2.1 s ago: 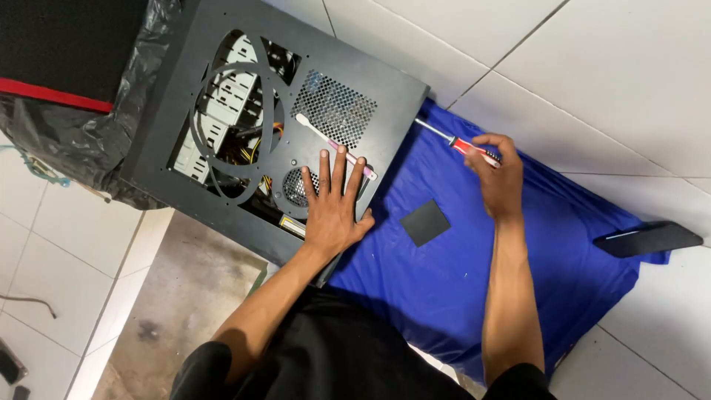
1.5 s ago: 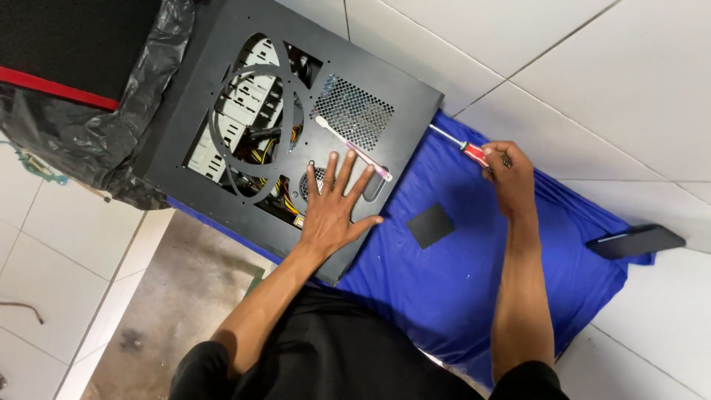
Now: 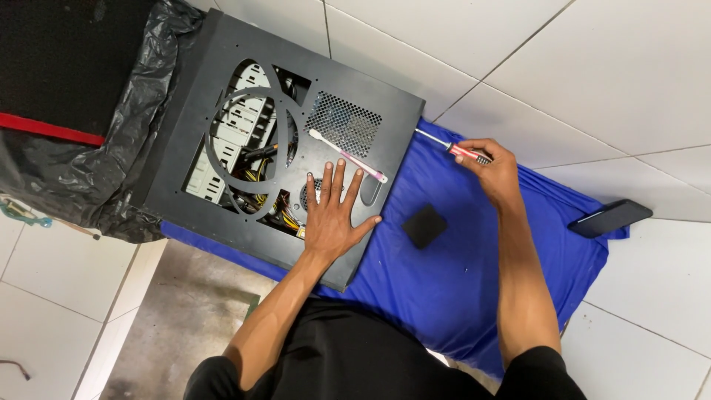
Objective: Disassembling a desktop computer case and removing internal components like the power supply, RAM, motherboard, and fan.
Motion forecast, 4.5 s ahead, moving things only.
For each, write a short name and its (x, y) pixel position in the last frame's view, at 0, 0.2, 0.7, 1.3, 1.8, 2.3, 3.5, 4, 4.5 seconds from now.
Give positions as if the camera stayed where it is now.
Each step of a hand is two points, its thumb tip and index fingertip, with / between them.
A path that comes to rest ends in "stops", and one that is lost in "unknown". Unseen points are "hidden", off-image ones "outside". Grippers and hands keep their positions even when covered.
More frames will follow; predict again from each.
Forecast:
red and white handled screwdriver: (457, 150) (454, 152) (441, 181) (430, 189) (430, 189) hidden (452, 158) (451, 154) (456, 149)
left hand: (382, 219)/(360, 170) (382, 219)/(360, 171) (384, 220)/(363, 172) (382, 218)/(361, 170) (359, 201)/(339, 160) (204, 131)/(165, 121) (405, 159)/(395, 103) stops
right hand: (455, 161)/(462, 144) (449, 169)/(457, 143) (442, 180)/(448, 175) (419, 127)/(417, 128) (412, 131)/(413, 136) (412, 138)/(416, 132) (454, 169)/(460, 157) (452, 166)/(457, 154) (460, 159)/(464, 146)

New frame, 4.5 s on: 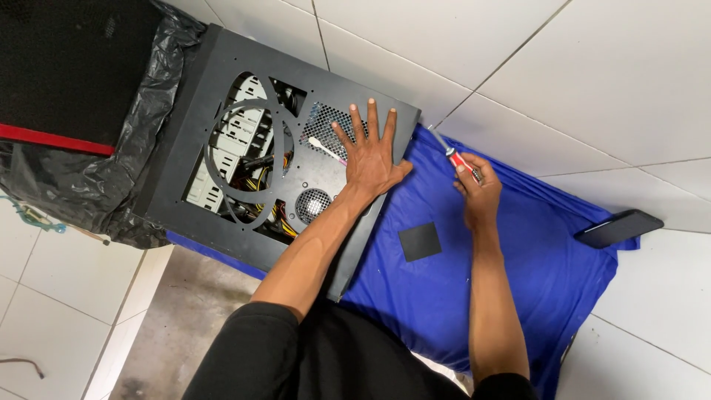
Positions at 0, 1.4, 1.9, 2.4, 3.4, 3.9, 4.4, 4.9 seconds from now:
red and white handled screwdriver: (455, 158) (429, 129) (426, 126) (424, 125) (427, 129) (425, 125) (415, 121) (433, 124)
right hand: (460, 168)/(465, 156) (414, 141)/(419, 136) (416, 137)/(415, 143) (413, 134)/(415, 141) (412, 138)/(415, 138) (410, 138)/(415, 135) (406, 139)/(412, 129) (415, 137)/(421, 132)

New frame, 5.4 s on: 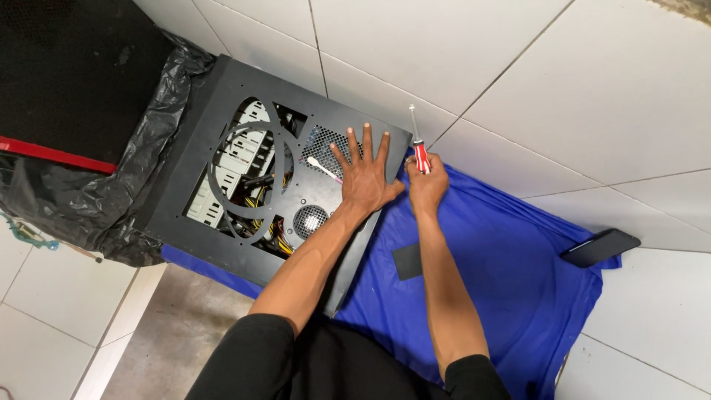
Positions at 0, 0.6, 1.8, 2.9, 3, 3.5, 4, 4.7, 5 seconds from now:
red and white handled screwdriver: (419, 147) (425, 223) (449, 264) stops
black vented side panel: (283, 184) (283, 184) (283, 184) (283, 184) (283, 184) (283, 184) (283, 184) (279, 191) (268, 183)
pink and white toothbrush: (333, 174) (333, 174) (333, 174) (333, 174) (333, 174) (333, 174) (333, 174) (333, 174) (312, 179)
flat dark square plate: (409, 262) (409, 262) (415, 282) (412, 258) stops
left hand: (401, 179)/(386, 135) (399, 185)/(388, 137) (206, 241)/(181, 215) (228, 231)/(208, 212) (228, 231)/(206, 211) (225, 233)/(204, 215) (231, 235)/(210, 216) (241, 243)/(229, 236) (232, 237)/(219, 236)
right hand: (409, 164)/(414, 157) (424, 234)/(429, 230) (415, 284)/(430, 262) (389, 265)/(394, 259) (401, 277)/(407, 274) (393, 264)/(395, 256) (420, 265)/(418, 265) (270, 283)/(277, 268) (318, 202)/(320, 181)

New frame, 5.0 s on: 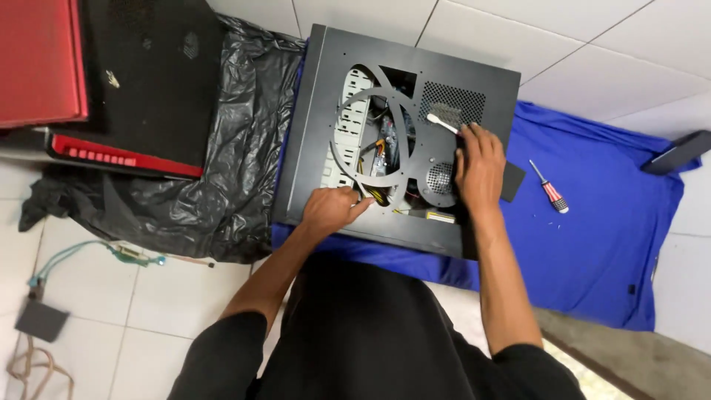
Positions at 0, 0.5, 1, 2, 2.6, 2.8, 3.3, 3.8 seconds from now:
black vented side panel: (407, 141) (408, 141) (412, 144) (418, 142) (430, 143) (441, 149) (478, 158) (569, 169)
pink and white toothbrush: (451, 129) (521, 158) (518, 158) (526, 156) (536, 163) (555, 168) (602, 202) (581, 238)
left hand: (371, 202)/(350, 205) (373, 200)/(352, 205) (376, 200)/(356, 205) (382, 198)/(364, 202) (390, 201)/(370, 207) (392, 204)/(372, 207) (434, 228)/(406, 226) (583, 269)/(580, 277)
right hand: (457, 152)/(462, 129) (498, 163)/(518, 168) (500, 159)/(505, 174) (509, 156)/(512, 172) (518, 160)/(520, 175) (532, 165)/(534, 180) (573, 199)/(568, 205) (565, 250)/(555, 257)

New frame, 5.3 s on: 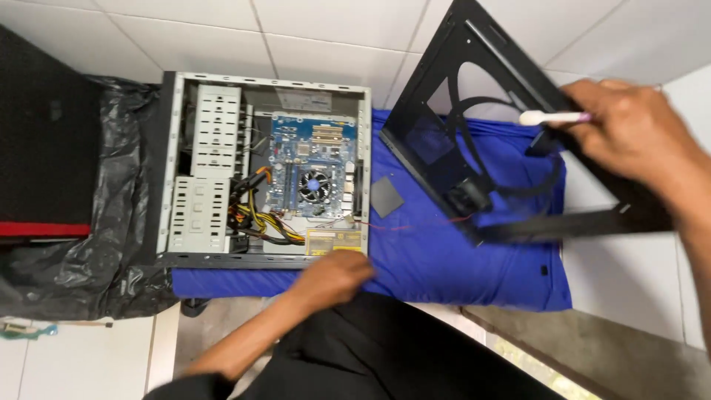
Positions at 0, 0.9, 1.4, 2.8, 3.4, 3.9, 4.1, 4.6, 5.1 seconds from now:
red and white handled screwdriver: (448, 187) (448, 187) (448, 187) (448, 187) (448, 187) (448, 187) (458, 197) (455, 212) (429, 256)
desktop computer case: (267, 170) (267, 170) (276, 172) (279, 167) (275, 167) (286, 185) stops
black vented side panel: (511, 144) (487, 80) (473, 139) stops
pink and white toothbrush: (561, 117) (545, 32) (371, 191) (381, 224) (404, 259) (378, 256) stops
left hand: (358, 282)/(370, 272) (266, 258)/(271, 246) (159, 211)/(136, 198) (174, 210)/(156, 194) (181, 253)/(158, 228) (331, 251)/(319, 227) (332, 253)/(315, 232) (362, 268)/(323, 226) (379, 262)/(338, 226)
right hand: (579, 116)/(561, 102) (565, 34)/(549, 18) (359, 197)/(373, 183) (360, 228)/(376, 235) (384, 259)/(383, 254) (408, 237)/(410, 225) (448, 214)/(462, 198) (450, 219)/(453, 211) (422, 263)/(418, 252)

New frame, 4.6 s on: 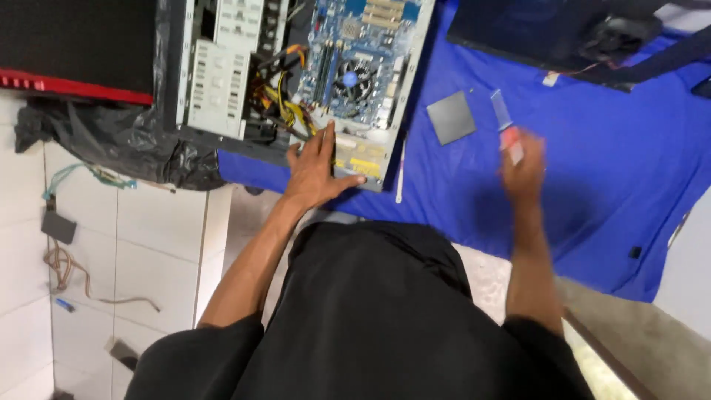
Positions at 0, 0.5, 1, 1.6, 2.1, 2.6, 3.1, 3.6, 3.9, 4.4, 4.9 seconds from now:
red and white handled screwdriver: (509, 133) (445, 182) (433, 191) (426, 196) (424, 198) (423, 195) (422, 199) (425, 199) (424, 200) (436, 189) (405, 173)
left hand: (365, 180)/(330, 122) (384, 177)/(349, 126) (385, 176)/(354, 131) (385, 176)/(353, 133) (382, 177)/(350, 134) (379, 191)/(350, 129) (376, 189)/(350, 127) (371, 190)/(351, 132) stops
right hand: (505, 145)/(513, 134) (445, 191)/(444, 177) (432, 202)/(430, 189) (427, 205)/(425, 192) (432, 196)/(433, 192) (426, 207)/(436, 186) (446, 183)/(436, 192) (444, 191)/(440, 199) (437, 192)/(434, 202) (438, 200)/(446, 181) (390, 177)/(391, 179)

